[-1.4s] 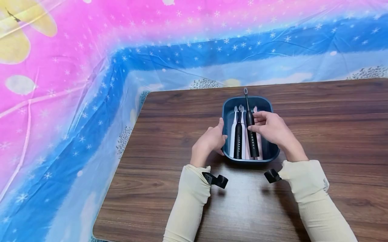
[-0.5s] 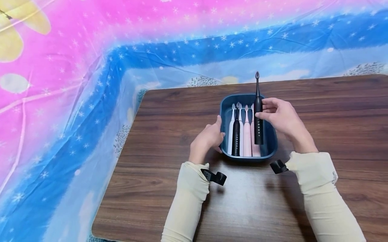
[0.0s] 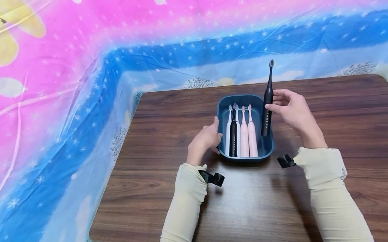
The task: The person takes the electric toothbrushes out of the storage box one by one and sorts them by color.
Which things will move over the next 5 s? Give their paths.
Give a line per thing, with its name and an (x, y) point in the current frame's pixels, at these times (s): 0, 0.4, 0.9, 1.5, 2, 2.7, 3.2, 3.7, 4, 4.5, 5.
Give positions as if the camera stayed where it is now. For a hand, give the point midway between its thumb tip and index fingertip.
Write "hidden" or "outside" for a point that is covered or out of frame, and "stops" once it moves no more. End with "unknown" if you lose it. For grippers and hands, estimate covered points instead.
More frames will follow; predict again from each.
black electric toothbrush: (268, 104) (282, 95) (288, 93) (289, 94) (291, 95) (292, 90) (289, 90) stops
right hand: (262, 98) (275, 93) (280, 92) (282, 93) (285, 95) (284, 90) (282, 90) (280, 90) (279, 91) (280, 92) (286, 93)

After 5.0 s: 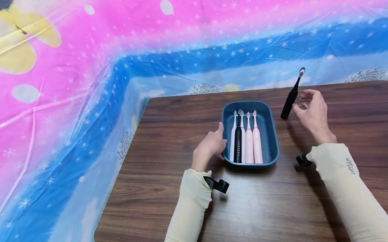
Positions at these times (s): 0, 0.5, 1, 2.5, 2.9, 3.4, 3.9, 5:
right hand: (291, 99) (297, 99) (293, 102) (255, 117) (251, 120) (244, 123) (240, 127) (232, 133)

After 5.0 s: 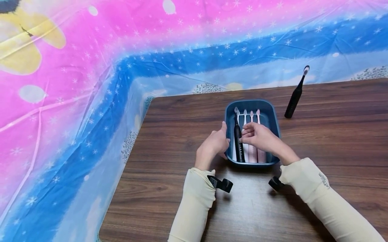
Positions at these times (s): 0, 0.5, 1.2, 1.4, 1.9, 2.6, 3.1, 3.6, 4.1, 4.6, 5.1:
black electric toothbrush with metallic ring: (238, 138) (236, 137) (235, 136) (235, 136) (233, 135) (234, 135) (238, 132) (241, 128) (245, 125) (252, 122) (258, 118)
right hand: (235, 133) (233, 133) (231, 132) (231, 132) (228, 133) (230, 133) (233, 129) (237, 126) (240, 124) (247, 120) (253, 118)

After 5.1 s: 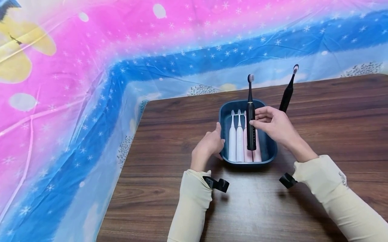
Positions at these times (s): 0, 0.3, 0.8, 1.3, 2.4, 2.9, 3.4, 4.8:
black electric toothbrush with metallic ring: (251, 118) (254, 115) (259, 111) (266, 107) (288, 100) (297, 98) (302, 99) (305, 94)
right hand: (246, 118) (249, 115) (253, 113) (261, 110) (279, 104) (288, 103) (293, 103) (296, 98)

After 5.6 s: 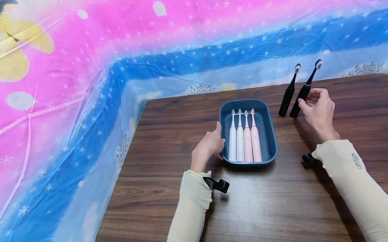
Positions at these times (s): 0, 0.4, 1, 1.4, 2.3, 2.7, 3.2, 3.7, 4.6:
right hand: (296, 96) (295, 95) (294, 97) (295, 97) (301, 99) (296, 101) (280, 103) (262, 109) (243, 119)

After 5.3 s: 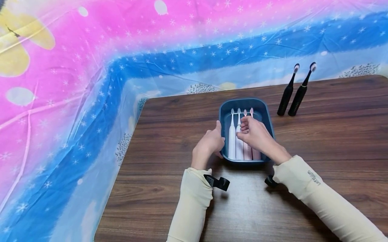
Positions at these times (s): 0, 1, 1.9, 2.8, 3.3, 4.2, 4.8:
right hand: (234, 127) (224, 128) (221, 130) (223, 128) (223, 125) (221, 129) (223, 125)

